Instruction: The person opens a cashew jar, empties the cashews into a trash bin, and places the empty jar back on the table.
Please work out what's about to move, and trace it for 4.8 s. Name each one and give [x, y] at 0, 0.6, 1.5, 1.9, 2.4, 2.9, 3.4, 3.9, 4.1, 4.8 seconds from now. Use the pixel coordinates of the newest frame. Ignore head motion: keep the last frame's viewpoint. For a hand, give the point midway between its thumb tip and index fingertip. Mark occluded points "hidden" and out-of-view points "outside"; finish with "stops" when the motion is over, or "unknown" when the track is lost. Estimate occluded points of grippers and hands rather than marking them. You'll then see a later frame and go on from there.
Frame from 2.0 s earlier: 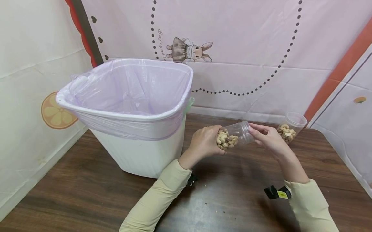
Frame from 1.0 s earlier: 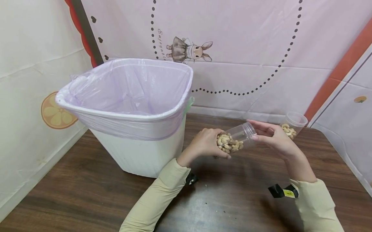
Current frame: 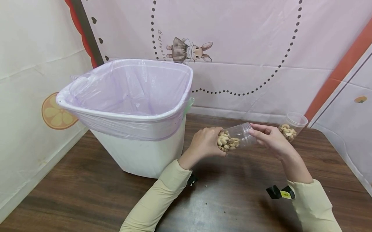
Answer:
clear plastic lid: [249, 133] [249, 133] [251, 133] [253, 135] [267, 144] [283, 152] [297, 164] [306, 179] [308, 181] [311, 186]
right hand: [249, 128] [248, 129] [250, 128] [251, 130] [265, 137] [284, 149] [298, 161] [305, 176] [306, 178] [307, 181]

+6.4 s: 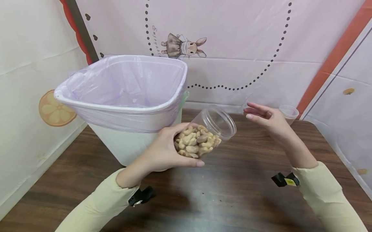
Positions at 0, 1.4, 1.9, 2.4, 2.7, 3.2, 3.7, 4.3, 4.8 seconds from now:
clear plastic jar: [203, 133] hidden hidden [52, 58] [54, 53] [65, 53] [74, 56] [78, 59] [89, 64]
bunch of cashews: [196, 141] hidden hidden [46, 66] [47, 59] [58, 59] [68, 60] [74, 63] [83, 67]
right hand: [246, 109] [191, 77] [182, 73] [178, 71] stops

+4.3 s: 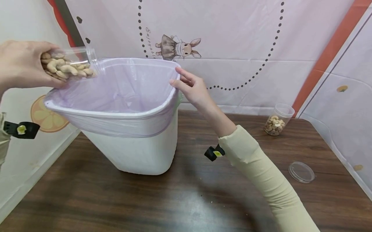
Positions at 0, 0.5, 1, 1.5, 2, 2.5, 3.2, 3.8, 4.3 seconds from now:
clear plastic jar: [70, 64] [81, 69] [83, 71] [84, 72] [85, 72] [89, 72] [91, 73] [91, 74] [94, 73]
bunch of cashews: [66, 68] [75, 71] [81, 75] [82, 76] [83, 76] [90, 77] [97, 81] stops
left hand: [56, 68] [65, 72] [66, 73] [67, 75] [67, 75] [69, 73] [71, 73] [71, 72] [74, 69]

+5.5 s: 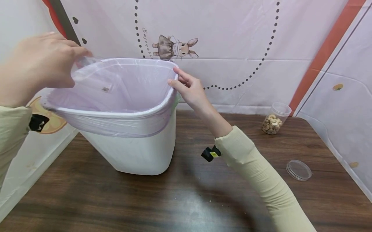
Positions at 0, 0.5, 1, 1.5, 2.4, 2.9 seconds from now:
clear plastic jar: [95, 76] [92, 68] [96, 61] [99, 46] hidden hidden
left hand: [73, 69] [75, 68] [83, 67] [94, 62] unknown
right hand: [169, 73] [176, 78] [189, 86] [205, 92] [238, 104] [255, 111]

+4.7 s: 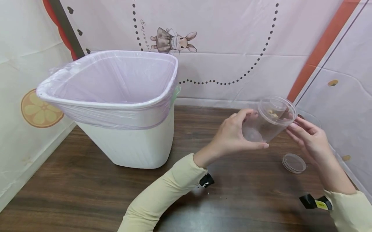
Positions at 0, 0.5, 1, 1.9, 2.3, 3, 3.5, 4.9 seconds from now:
clear plastic jar: [268, 121] [270, 131] [273, 139] [276, 147] [279, 149] [283, 153] stops
left hand: [261, 130] [264, 139] [265, 145] [269, 153] [272, 155] [276, 159] [274, 157] [242, 128]
right hand: [291, 121] [293, 125] [293, 127] [293, 126] [294, 121] [295, 116] [292, 109] [293, 101]

